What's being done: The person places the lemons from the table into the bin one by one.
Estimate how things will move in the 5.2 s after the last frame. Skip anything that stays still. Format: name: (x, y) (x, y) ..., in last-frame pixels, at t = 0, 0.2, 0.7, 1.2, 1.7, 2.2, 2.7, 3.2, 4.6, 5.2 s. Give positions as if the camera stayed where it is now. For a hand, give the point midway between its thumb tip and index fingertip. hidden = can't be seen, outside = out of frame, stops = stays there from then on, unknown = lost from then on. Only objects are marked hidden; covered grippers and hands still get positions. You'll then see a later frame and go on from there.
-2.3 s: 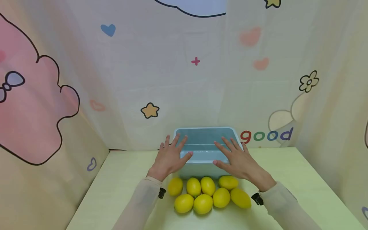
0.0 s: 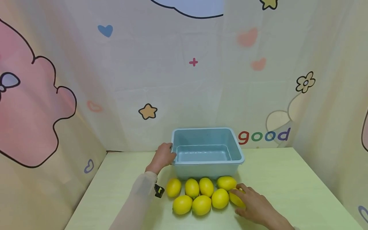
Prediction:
yellow lemon: (237, 199) (237, 198) (237, 203) (240, 205) (240, 196) (237, 181) (229, 162) (225, 149) (212, 138) (210, 141)
right hand: (230, 196) (230, 196) (231, 197) (236, 201) (234, 192) (231, 177) (223, 161) (219, 149) (209, 140) (208, 143)

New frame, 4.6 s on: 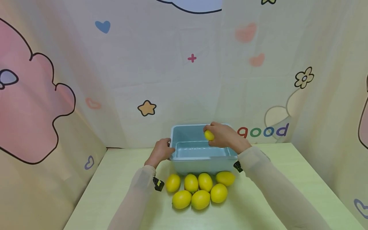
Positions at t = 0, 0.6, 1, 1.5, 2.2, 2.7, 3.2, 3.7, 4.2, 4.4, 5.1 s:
yellow lemon: (210, 135) (207, 137) (209, 136) (209, 137) (213, 142) (205, 154) stops
right hand: (207, 137) (206, 139) (207, 138) (208, 139) (209, 139) (208, 138) (208, 139) (210, 141) (210, 145) (211, 148) (211, 162)

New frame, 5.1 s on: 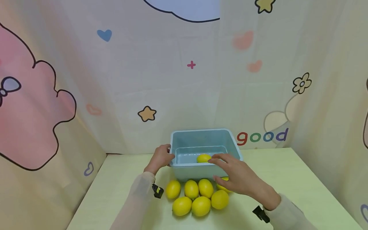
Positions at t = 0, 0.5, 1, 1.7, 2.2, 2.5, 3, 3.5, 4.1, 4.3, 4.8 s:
yellow lemon: (220, 199) (220, 199) (220, 199) (220, 199) (218, 203) (218, 203) (217, 205) (219, 207) (220, 209) (221, 209) (220, 206)
right hand: (211, 167) (210, 180) (210, 189) (210, 196) (211, 199) (212, 199) (213, 200) (213, 203) (217, 206) (218, 206) (217, 203)

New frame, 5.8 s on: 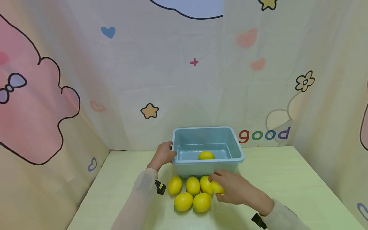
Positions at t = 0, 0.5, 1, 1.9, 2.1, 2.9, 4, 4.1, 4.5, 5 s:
yellow lemon: (218, 187) (219, 173) (221, 162) (222, 153) (223, 153) (223, 145) (221, 138) (221, 138) (220, 138) (218, 140)
right hand: (214, 184) (214, 172) (215, 161) (217, 153) (218, 152) (218, 145) (218, 139) (218, 139) (217, 139) (215, 141)

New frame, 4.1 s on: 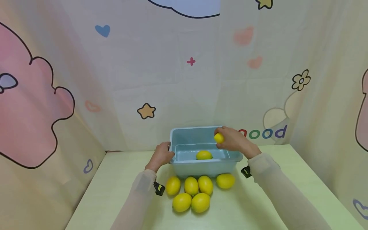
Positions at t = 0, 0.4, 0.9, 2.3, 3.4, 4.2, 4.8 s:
yellow lemon: (219, 137) (217, 138) (216, 139) (214, 140) (218, 158) hidden hidden
right hand: (215, 139) (214, 139) (212, 141) (212, 141) (212, 141) (211, 141) (208, 143)

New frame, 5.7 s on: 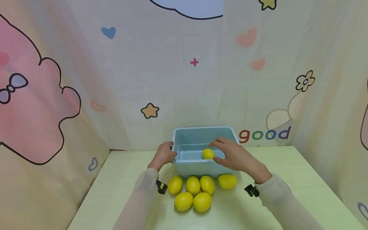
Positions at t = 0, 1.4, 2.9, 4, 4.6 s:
yellow lemon: (227, 181) (227, 181) (225, 192) (227, 196) (224, 193)
right hand: (211, 151) (218, 176) (222, 188) (224, 193) (220, 190)

